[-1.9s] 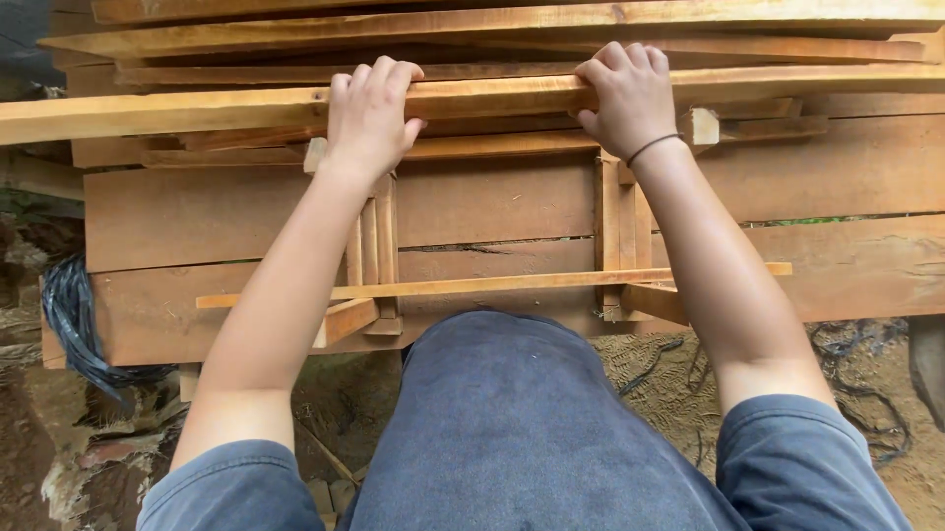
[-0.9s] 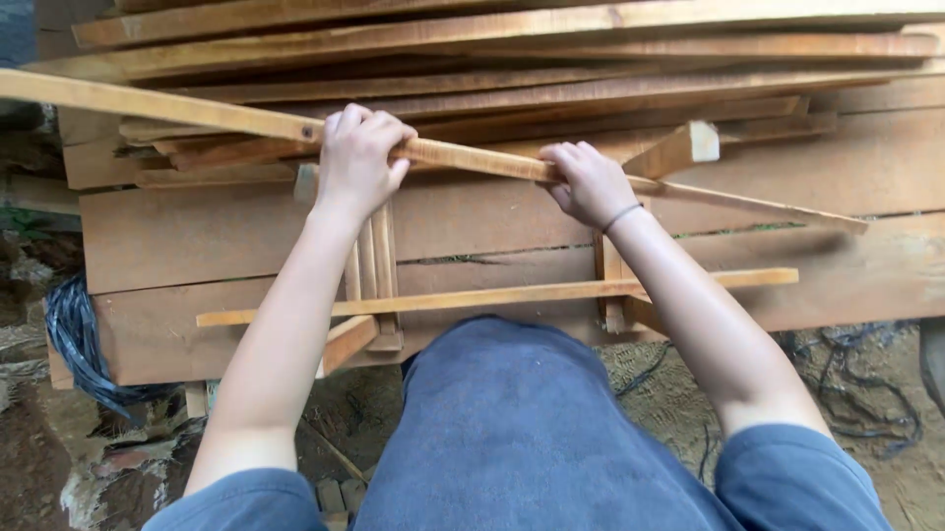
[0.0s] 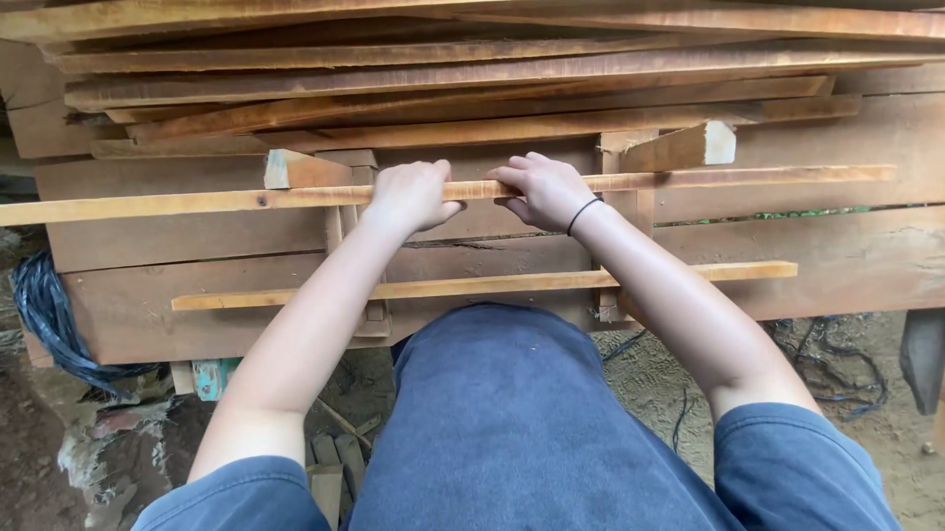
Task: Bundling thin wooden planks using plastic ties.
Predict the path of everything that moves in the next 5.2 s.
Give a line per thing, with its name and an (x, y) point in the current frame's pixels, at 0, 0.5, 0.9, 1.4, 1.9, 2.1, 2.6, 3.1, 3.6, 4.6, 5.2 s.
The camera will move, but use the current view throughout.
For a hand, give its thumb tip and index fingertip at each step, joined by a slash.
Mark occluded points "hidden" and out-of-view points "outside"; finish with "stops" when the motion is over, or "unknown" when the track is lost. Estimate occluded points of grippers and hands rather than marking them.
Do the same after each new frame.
pale wooden plank with dark reddish edge: (465, 190) (484, 186) (484, 197) (487, 207) (485, 224) (483, 223) (484, 241) (481, 245) (482, 256) (489, 266) (489, 266)
left hand: (454, 209)/(434, 189) (457, 200)/(441, 192) (460, 213)/(442, 192) (458, 223)/(438, 207) (462, 227)/(437, 217) (455, 226)/(438, 213) (457, 251)/(431, 225) (443, 248)/(421, 236) (435, 253)/(424, 252) (438, 93)/(431, 74) (422, 20)/outside
right hand: (499, 202)/(498, 181) (495, 197)/(520, 184) (507, 206)/(525, 186) (502, 226)/(518, 198) (493, 221)/(512, 211) (493, 225)/(512, 210) (500, 247)/(525, 229) (508, 237)/(527, 227) (514, 245)/(530, 246) (556, 59)/(579, 32) (562, 10)/outside

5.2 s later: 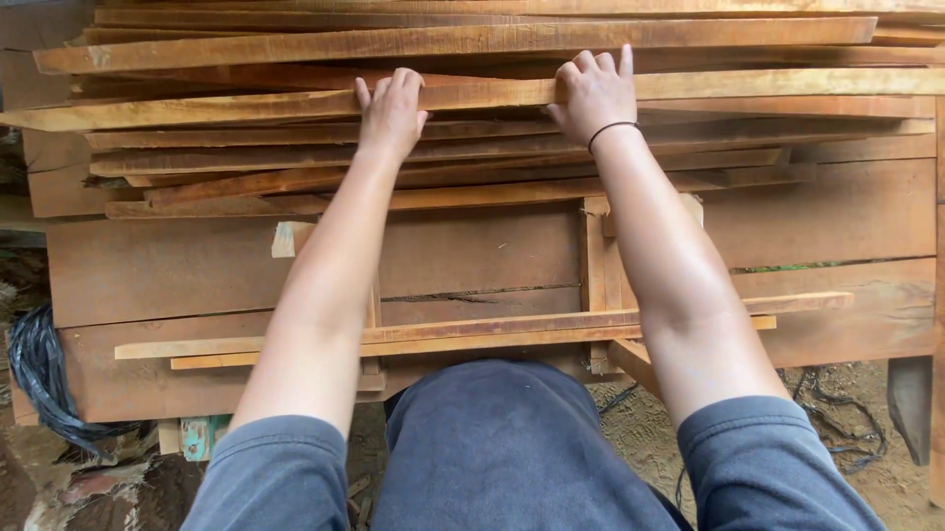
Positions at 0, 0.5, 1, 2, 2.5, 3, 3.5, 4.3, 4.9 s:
long yellowish plank with pointed end: (480, 94) (483, 209) (480, 242) (457, 270) (460, 267) (460, 281) (462, 286) (460, 310) (462, 299)
left hand: (421, 110)/(416, 81) (438, 227)/(410, 187) (433, 263)/(430, 242) (453, 278)/(440, 268) (452, 276)/(436, 262) (445, 294)/(427, 280) (451, 292)/(429, 280) (444, 302)/(430, 307) (442, 298)/(431, 293)
right hand: (549, 102)/(569, 67) (544, 214)/(571, 184) (531, 260)/(538, 231) (517, 283)/(538, 268) (511, 278)/(529, 257) (518, 287)/(530, 270) (506, 290)/(526, 274) (513, 295)/(530, 289) (514, 289)/(533, 288)

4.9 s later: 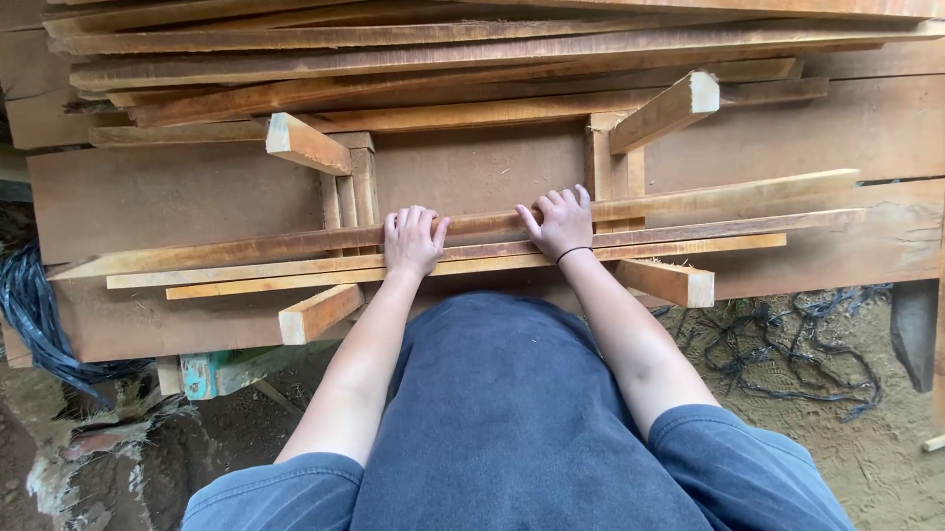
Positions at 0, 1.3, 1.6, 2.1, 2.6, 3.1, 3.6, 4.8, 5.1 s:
reddish-orange wooden plank: outside outside outside outside outside (506, 68) (498, 148) (481, 161) (480, 178)
left hand: (446, 222)/(434, 218) (448, 231)/(436, 225) (447, 228)/(437, 235) (458, 38)/(455, 27) outside (468, 96)/(436, 63) (445, 172)/(439, 147) (450, 175)/(440, 154) (450, 194)/(439, 170)
right hand: (520, 208)/(538, 209) (517, 225)/(535, 218) (519, 232)/(534, 221) (548, 23)/outside outside (570, 75)/(572, 39) (558, 158)/(560, 123) (527, 161)/(538, 143) (527, 184)/(538, 158)

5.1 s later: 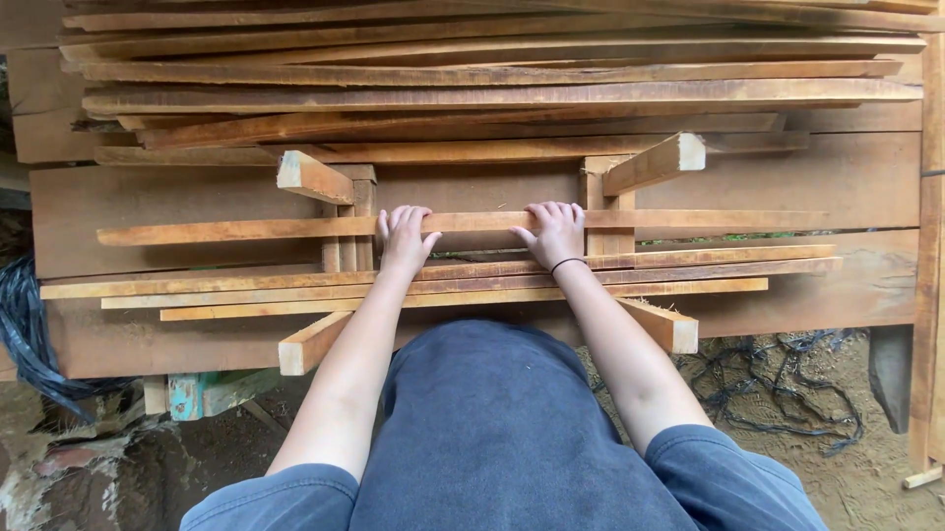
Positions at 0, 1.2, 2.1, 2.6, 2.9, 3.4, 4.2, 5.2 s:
reddish-orange wooden plank: (470, 221) (472, 249) (472, 252) (474, 252) (466, 241) (467, 251) (463, 247) (474, 238)
left hand: (440, 237)/(430, 213) (436, 246)/(420, 229) (432, 241)/(419, 248) (435, 244)/(426, 249) (437, 246)/(426, 236) (436, 245)/(425, 239) (436, 246)/(425, 237) (449, 135)/(441, 119)
right hand: (515, 231)/(526, 207) (517, 233)/(530, 231) (521, 227)/(537, 240) (523, 231)/(536, 239) (524, 233)/(533, 230) (524, 230)/(539, 233) (521, 233)/(530, 232) (539, 135)/(556, 117)

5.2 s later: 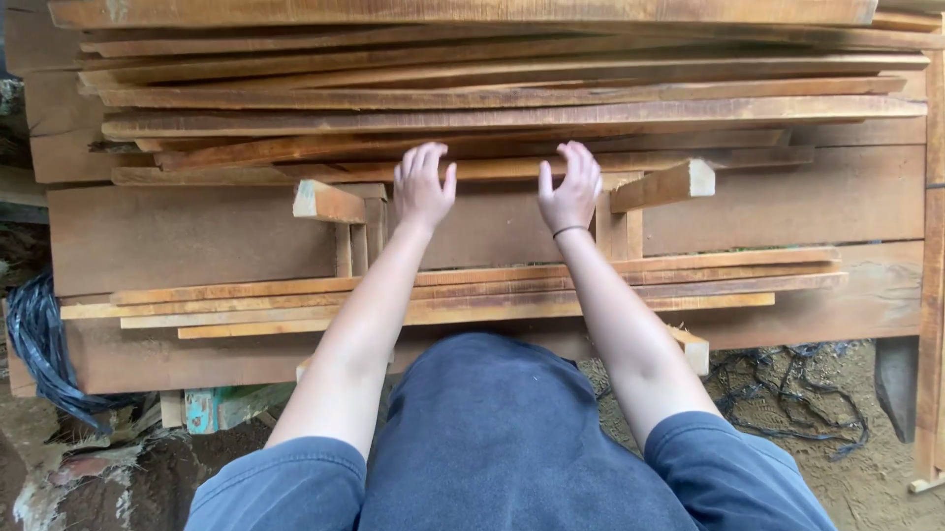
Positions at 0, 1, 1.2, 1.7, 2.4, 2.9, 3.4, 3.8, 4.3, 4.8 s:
shorter golden-brown wooden plank: (465, 7) (469, 49) (486, 85) (491, 173) (452, 210) (463, 219) (455, 222) (453, 238) stops
left hand: (454, 167)/(446, 152) (414, 64)/(410, 32) (401, 104)/(397, 71) (440, 190)/(416, 171) (427, 221)/(417, 199) (435, 234)/(426, 222) (433, 225)/(424, 215) (435, 249)/(420, 231) (428, 254)/(418, 237) (429, 254)/(417, 241)
right hand: (541, 166)/(557, 148) (571, 54)/(587, 25) (548, 96)/(579, 60) (557, 178)/(577, 156) (531, 217)/(536, 199) (527, 228)/(534, 213) (510, 218)/(518, 209) (505, 246)/(519, 224) stops

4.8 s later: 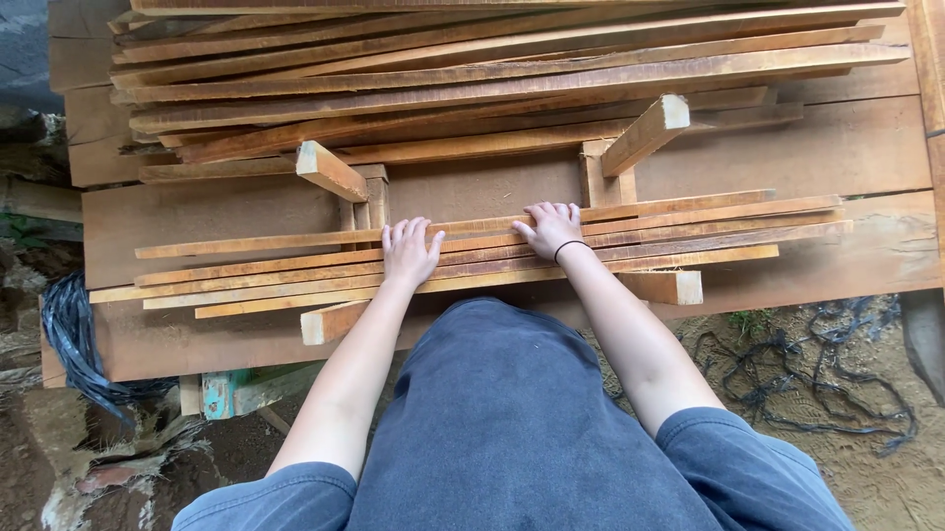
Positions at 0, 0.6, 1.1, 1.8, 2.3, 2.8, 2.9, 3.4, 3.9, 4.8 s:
shorter golden-brown wooden plank: (461, 226) (462, 224) (466, 233) (470, 241) (468, 254) (467, 257) (468, 263) (464, 272) stops
left hand: (440, 235)/(428, 223) (437, 239)/(416, 220) (439, 248)/(419, 226) (435, 242)/(424, 239) (445, 261)/(429, 244) (440, 276)/(427, 258) (438, 282)/(427, 265) (436, 288)/(436, 270) (441, 244)/(429, 237) (471, 120)/(462, 105)
right hand: (516, 220)/(525, 209) (518, 229)/(531, 204) (527, 237)/(538, 209) (525, 235)/(537, 221) (526, 256)/(541, 233) (530, 264)/(536, 240) (532, 268)/(536, 246) (539, 279)/(540, 258) (544, 229)/(554, 225) (550, 79)/(567, 63)

